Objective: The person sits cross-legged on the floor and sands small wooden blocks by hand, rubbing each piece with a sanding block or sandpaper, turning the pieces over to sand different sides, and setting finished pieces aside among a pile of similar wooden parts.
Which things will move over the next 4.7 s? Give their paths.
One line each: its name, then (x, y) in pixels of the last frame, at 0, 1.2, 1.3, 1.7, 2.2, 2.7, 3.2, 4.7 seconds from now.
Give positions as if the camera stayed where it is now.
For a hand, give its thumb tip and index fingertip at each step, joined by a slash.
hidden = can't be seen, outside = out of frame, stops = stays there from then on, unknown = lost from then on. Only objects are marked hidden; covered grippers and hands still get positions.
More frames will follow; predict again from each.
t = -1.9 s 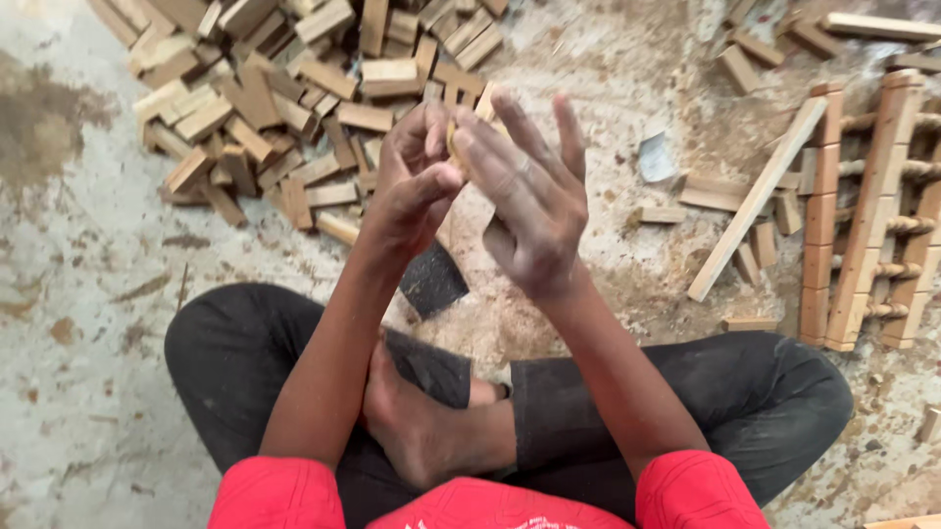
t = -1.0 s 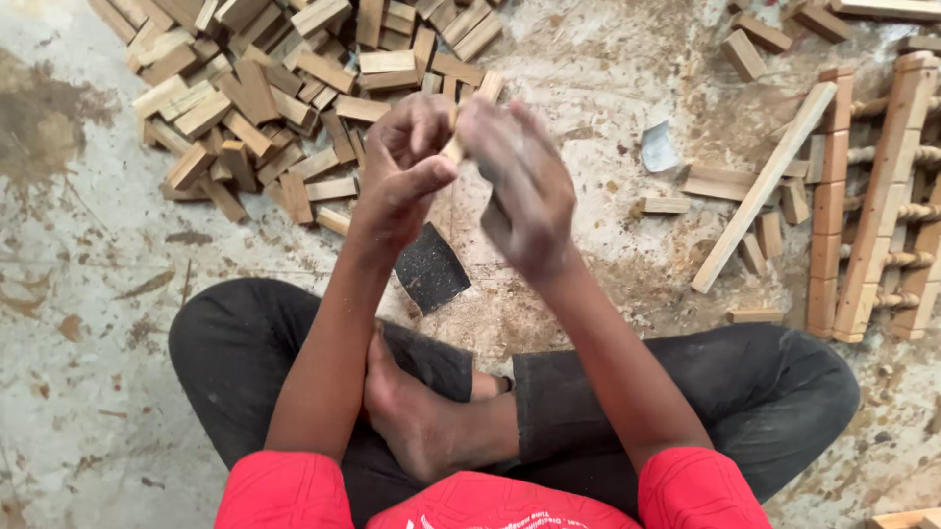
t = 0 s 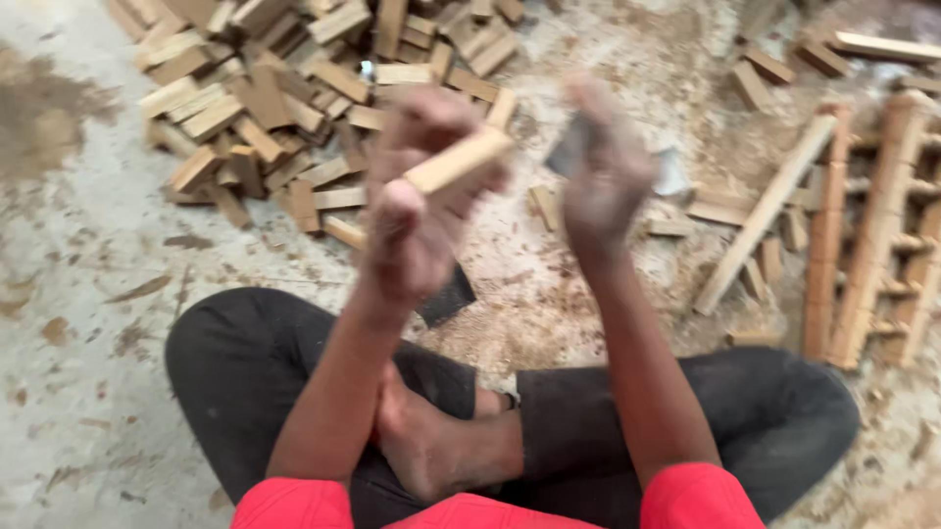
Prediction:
small wooden block: (457, 160) (551, 235) (550, 242) (550, 299) (590, 311) (564, 217) (530, 207) (494, 143)
yellow-backed gray sandpaper piece: (568, 147) (519, 162) (520, 165) (512, 184) (579, 156) (611, 166) (571, 184) (512, 202)
left hand: (418, 190)/(456, 136) (476, 232)/(575, 214) (474, 239)/(574, 219) (470, 304)/(588, 280) (605, 394)/(583, 248) (586, 294)/(523, 162) (558, 252)/(510, 136) (507, 166)/(474, 126)
right hand: (580, 122)/(576, 85) (533, 215)/(505, 144) (514, 202)/(508, 144) (504, 196)/(504, 171) (577, 138)/(571, 111) (623, 143)/(616, 122) (559, 186)/(532, 167) (517, 172)/(509, 132)

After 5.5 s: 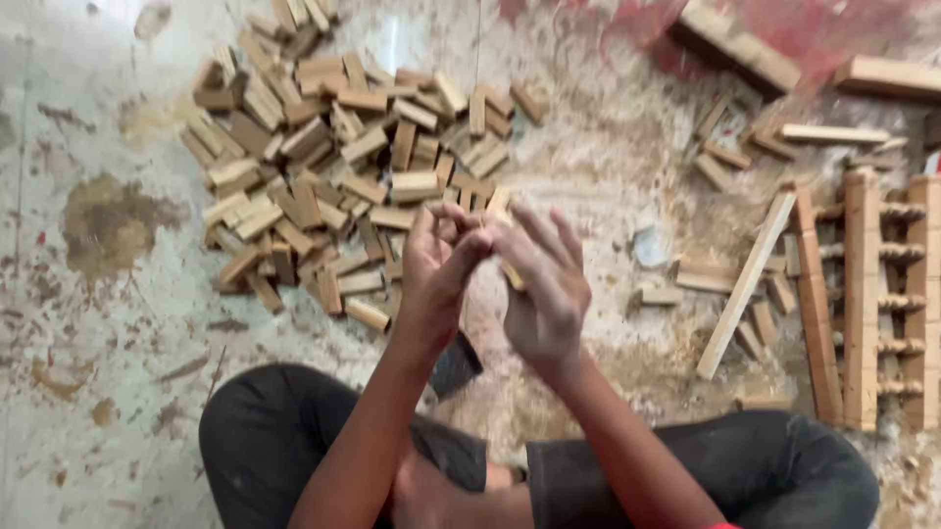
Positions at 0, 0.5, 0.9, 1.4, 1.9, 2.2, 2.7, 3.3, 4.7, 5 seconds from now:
small wooden block: (493, 222) (471, 226) (477, 235) (477, 235) (473, 237) (471, 238) (468, 241) (472, 237) (471, 231) (468, 228)
yellow-backed gray sandpaper piece: (510, 269) (490, 268) (503, 263) (496, 253) (500, 239) (496, 241) (497, 234) (500, 235) hidden (494, 235)
left hand: (478, 232)/(462, 218) (454, 227)/(448, 218) (457, 234)/(457, 222) (456, 232)/(457, 231) (451, 228)/(450, 229) (443, 232)/(443, 231) (452, 231)/(445, 226) (451, 236)/(452, 231) (451, 236)/(440, 223) (438, 239)/(433, 226)
right hand: (518, 242)/(499, 221) (510, 252)/(474, 233) (515, 245)/(482, 229) (512, 248)/(500, 218) (504, 257)/(473, 238) (490, 254)/(461, 245) (506, 256)/(480, 239) (501, 254)/(479, 244) (508, 253)/(486, 236) (498, 254)/(471, 244)

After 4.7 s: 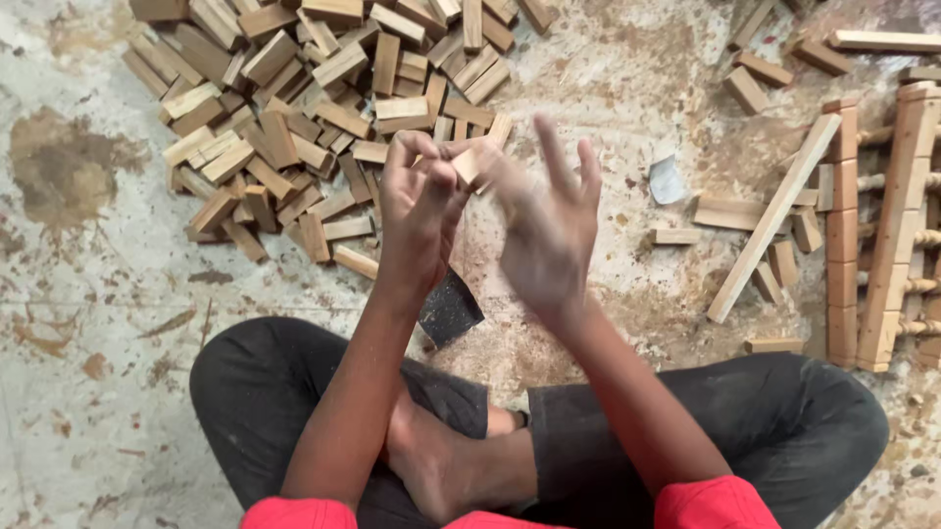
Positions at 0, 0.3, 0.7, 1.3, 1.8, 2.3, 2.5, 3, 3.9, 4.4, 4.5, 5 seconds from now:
small wooden block: (469, 163) (466, 159) (461, 154) (542, 351) (616, 480) (613, 369) (556, 248) (496, 184) (476, 155) hidden hidden hidden
yellow-backed gray sandpaper piece: hidden (496, 167) (490, 203) (537, 176) (520, 196) (515, 210) (517, 185) (516, 186) (514, 189) (502, 196) (497, 165) (489, 192)
left hand: (446, 169)/(435, 154) (431, 173)/(427, 158) (426, 162)/(440, 159) (444, 377)/(521, 304) (456, 515)/(558, 462) (571, 392)/(607, 329) (536, 255)/(558, 220) (500, 204)/(498, 142) (483, 161)/(483, 120) (504, 185)/(485, 120) (510, 188)/(476, 125) (509, 200)/(467, 113)
right hand: (511, 188)/(486, 168) (501, 189)/(470, 178) (515, 181)/(504, 148) (564, 156)/(555, 126) (532, 172)/(521, 145) (523, 187)/(513, 160) (511, 185)/(509, 150) (521, 175)/(510, 154) (529, 167)/(511, 145) (507, 178)/(474, 168) (504, 179)/(473, 180) (499, 203)/(462, 193)

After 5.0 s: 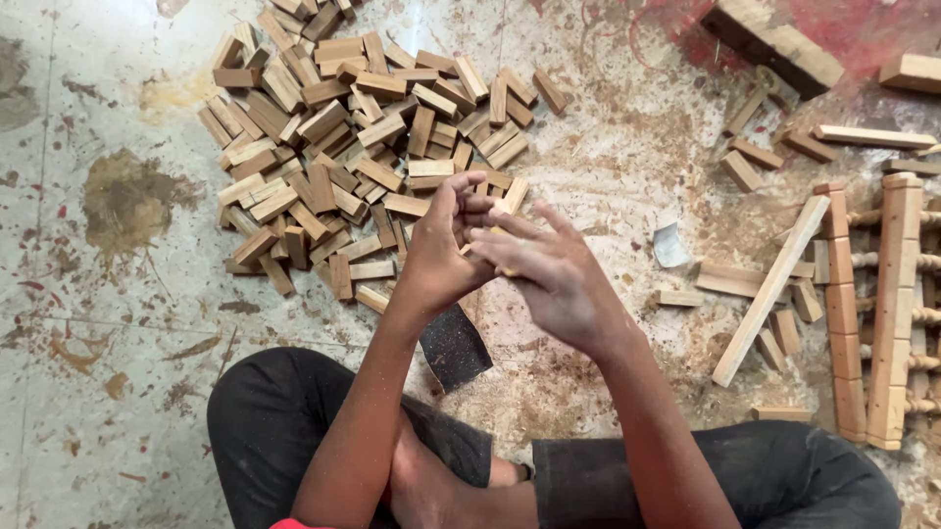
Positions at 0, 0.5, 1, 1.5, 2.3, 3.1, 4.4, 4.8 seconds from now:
yellow-backed gray sandpaper piece: (504, 250) (506, 237) hidden hidden (503, 230) (511, 229) (513, 240) (515, 237)
left hand: (523, 258)/(488, 180) (536, 270)/(495, 185) (547, 266)/(500, 169) (541, 258)/(495, 162) (538, 255)/(488, 164) (547, 250)/(492, 167) (544, 255)/(485, 166) (548, 248)/(487, 167)
right hand: (513, 261)/(480, 249) (516, 257)/(481, 249) (522, 236)/(501, 212) (513, 240)/(493, 214) (511, 241)/(488, 224) (518, 244)/(494, 229) (506, 238)/(483, 232) (510, 241)/(492, 238)

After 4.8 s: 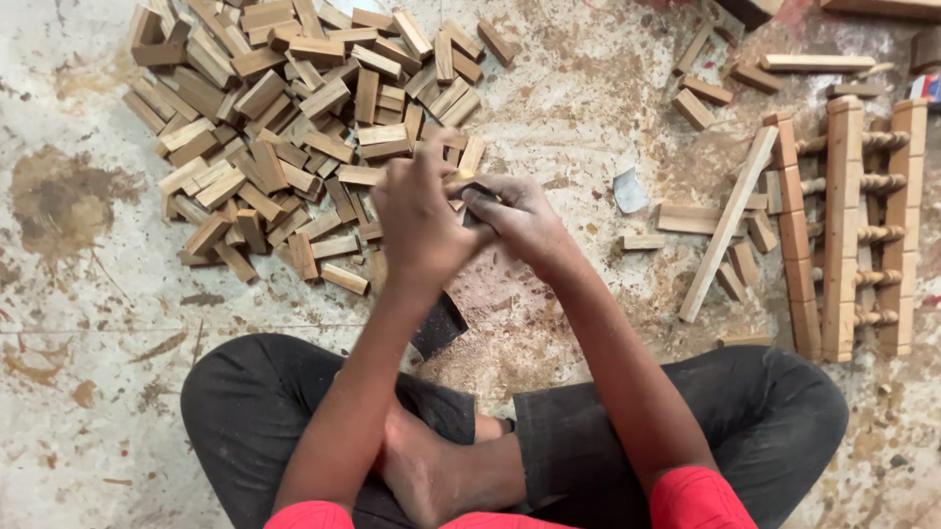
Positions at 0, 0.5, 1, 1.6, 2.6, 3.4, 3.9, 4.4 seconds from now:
small wooden block: hidden hidden hidden (434, 162) (443, 165) (433, 183) (455, 185) hidden
yellow-backed gray sandpaper piece: (473, 198) (477, 200) (482, 193) (488, 207) (484, 208) (488, 214) (478, 204) (478, 205)
left hand: (507, 206)/(435, 127) (498, 221)/(439, 125) (500, 214)/(442, 123) (496, 198)/(432, 122) (498, 208)/(432, 125) (484, 209)/(437, 153) (493, 215)/(447, 141) (510, 230)/(451, 134)

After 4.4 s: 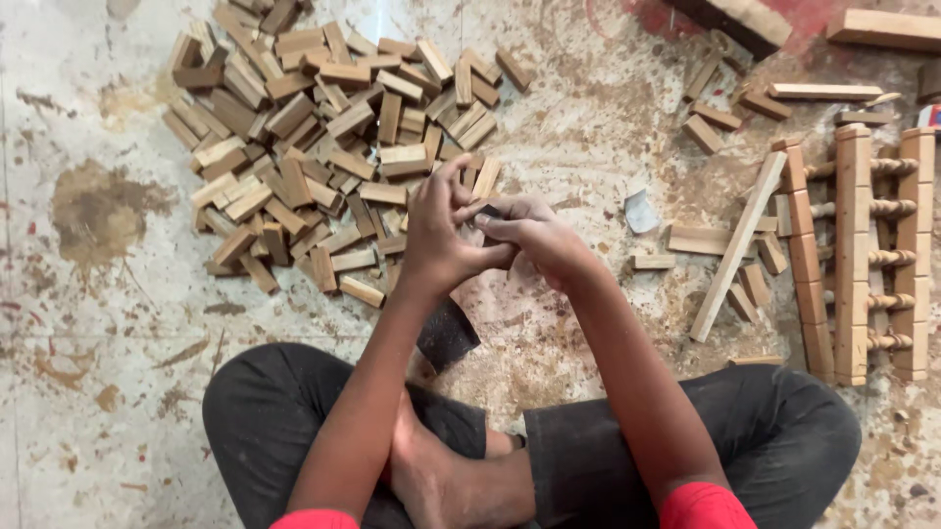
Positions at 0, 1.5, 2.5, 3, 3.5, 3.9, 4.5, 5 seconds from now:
small wooden block: hidden hidden (501, 199) (503, 216) (479, 213) (484, 211) (488, 213) (480, 207)
yellow-backed gray sandpaper piece: (491, 223) (512, 233) (511, 233) (507, 240) (513, 256) (515, 246) (496, 195) (484, 184)
left hand: (522, 248)/(467, 156) (539, 250)/(496, 161) (533, 257)/(499, 174) (527, 257)/(494, 179) (510, 240)/(466, 174) (514, 233)/(465, 169) (521, 234)/(467, 166) (511, 227)/(457, 164)
right hand: (488, 224)/(467, 217) (504, 210)/(513, 159) (507, 200)/(513, 161) (501, 220)/(493, 193) (497, 209)/(498, 212) (498, 201)/(496, 220) (502, 201)/(502, 206) (495, 199)/(495, 207)

